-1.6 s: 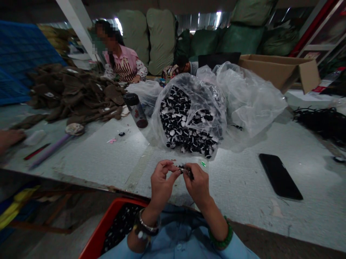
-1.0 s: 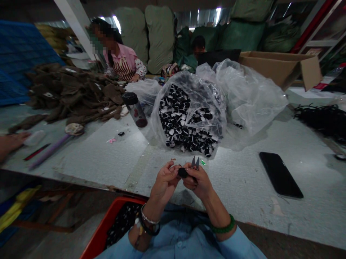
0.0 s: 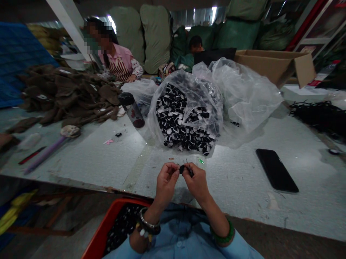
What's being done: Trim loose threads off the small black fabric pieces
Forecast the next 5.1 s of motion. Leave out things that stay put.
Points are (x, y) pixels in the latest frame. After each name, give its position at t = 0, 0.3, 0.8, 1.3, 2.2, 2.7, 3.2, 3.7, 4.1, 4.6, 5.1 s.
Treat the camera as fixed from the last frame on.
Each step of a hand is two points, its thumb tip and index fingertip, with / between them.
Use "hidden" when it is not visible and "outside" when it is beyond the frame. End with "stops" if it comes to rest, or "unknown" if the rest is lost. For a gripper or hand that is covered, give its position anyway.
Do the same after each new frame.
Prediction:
metal thread snips: (189, 169) (194, 167) (194, 167) (192, 168) (179, 165) (187, 163) (180, 168) (179, 170) (187, 165) (185, 169) (181, 171)
left hand: (179, 172)/(177, 168) (178, 168)/(172, 163) (177, 169)/(173, 163) (177, 169)/(175, 163) (128, 205)/(124, 200) (174, 167)/(172, 163) (175, 170)/(174, 164) (173, 173)/(170, 160) (171, 172)/(173, 162) (174, 170)/(169, 163) (174, 171)/(171, 161)

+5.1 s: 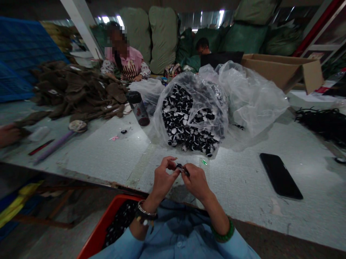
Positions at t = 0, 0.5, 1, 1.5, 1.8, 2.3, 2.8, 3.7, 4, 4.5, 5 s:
metal thread snips: (185, 170) (185, 166) (186, 166) (192, 164) (194, 163) (192, 168) (189, 172) (199, 168) (197, 171) (199, 168) (200, 169)
small black fabric piece: (179, 167) (180, 163) (181, 165) (180, 169) (182, 173) (181, 167) (180, 170) (186, 172) (185, 176) (184, 173) (183, 171)
right hand: (184, 172)/(183, 173) (186, 167)/(182, 166) (186, 167)/(184, 166) (184, 168)/(185, 169) (186, 168)/(186, 170) (185, 170)/(185, 174) (183, 174)/(182, 175) (192, 172)/(191, 173) (190, 174)/(188, 176) (189, 173)/(189, 174) (188, 173)/(188, 172)

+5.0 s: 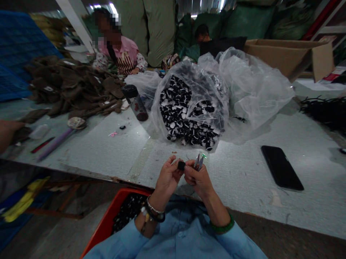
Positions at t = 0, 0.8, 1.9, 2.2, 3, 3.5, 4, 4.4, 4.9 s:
metal thread snips: (198, 163) (197, 164) (192, 142) (194, 148) (185, 150) (188, 158) (191, 160) (184, 162) (195, 156)
small black fabric piece: hidden hidden (181, 149) (182, 151) (175, 149) (178, 152) (183, 159) (176, 160) (178, 159)
left hand: (181, 163)/(175, 157) (182, 165)/(180, 160) (180, 150)/(178, 147) (180, 153)/(178, 148) (171, 149)/(169, 143) (177, 157)/(172, 148) (182, 161)/(173, 151) (174, 161)/(173, 150) (176, 156)/(174, 151)
right hand: (186, 167)/(186, 166) (190, 168)/(191, 169) (183, 148)/(185, 148) (184, 152)/(185, 151) (178, 152)/(177, 155) (181, 156)/(181, 156) (190, 162)/(189, 165) (182, 164)/(181, 167) (186, 155)/(186, 157)

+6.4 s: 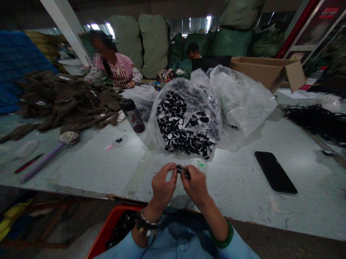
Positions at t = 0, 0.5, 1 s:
metal thread snips: (186, 172) (194, 169) (192, 168)

